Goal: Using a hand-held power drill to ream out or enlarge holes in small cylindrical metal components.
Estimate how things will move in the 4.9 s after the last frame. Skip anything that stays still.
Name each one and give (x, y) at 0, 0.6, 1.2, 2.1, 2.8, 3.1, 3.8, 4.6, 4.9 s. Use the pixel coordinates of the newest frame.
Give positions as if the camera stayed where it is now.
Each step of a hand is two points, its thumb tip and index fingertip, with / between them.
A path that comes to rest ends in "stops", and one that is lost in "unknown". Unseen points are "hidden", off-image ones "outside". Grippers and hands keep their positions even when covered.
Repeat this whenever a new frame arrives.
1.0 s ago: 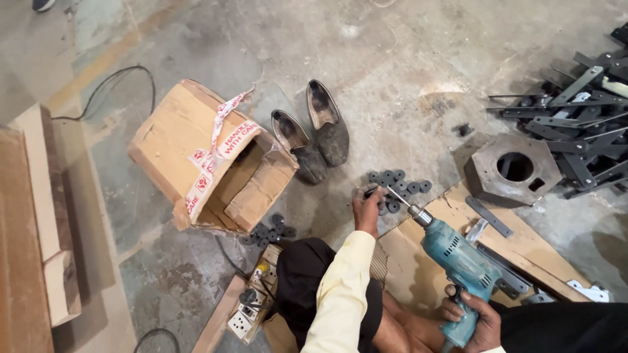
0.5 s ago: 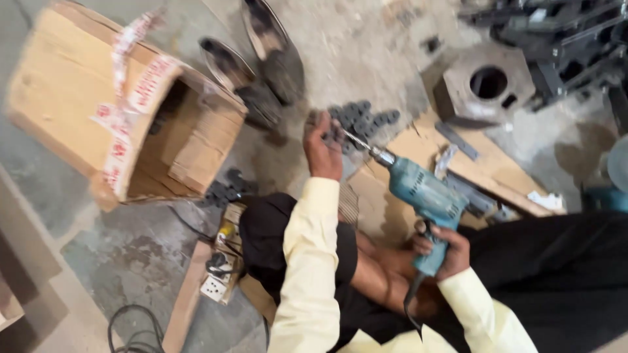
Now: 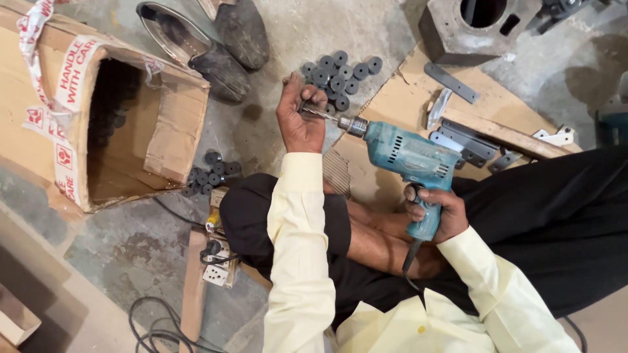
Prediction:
teal power drill: (409, 157) (409, 154) (408, 154) (422, 150) (423, 152) (422, 153) (412, 157) stops
small dark cylindrical bushing: (305, 106) (304, 106) (298, 108) (261, 94) (280, 93) (302, 89) (305, 106) (303, 108) (280, 107)
left hand: (293, 78)/(288, 83) (298, 79)/(289, 84) (292, 82)/(285, 84) (249, 85)/(249, 80) (256, 86)/(282, 77) (290, 83)/(289, 80) (290, 79)/(293, 82) (297, 85)/(288, 89) (272, 90)/(265, 86)
right hand: (427, 194)/(411, 183) (428, 193)/(413, 185) (430, 192)/(412, 185) (440, 194)/(422, 191) (441, 195)/(424, 185) (439, 195)/(420, 183) (429, 196)/(411, 181) (429, 197)/(410, 183) (429, 197)/(412, 189)

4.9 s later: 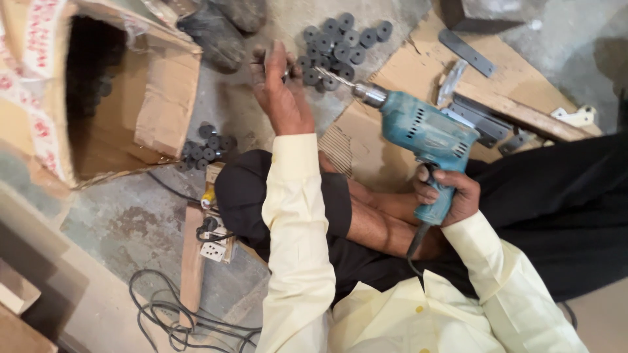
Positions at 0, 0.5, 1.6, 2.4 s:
teal power drill: (426, 132) (431, 133) (448, 135) (428, 132)
small dark cylindrical bushing: (285, 74) (213, 120) hidden hidden
left hand: (276, 53)/(268, 48) (226, 121)/(213, 110) (146, 86)/(139, 84) (120, 88)/(105, 75)
right hand: (442, 177)/(424, 168) (450, 176)/(434, 175) (463, 182)/(448, 176) (444, 176)/(427, 174)

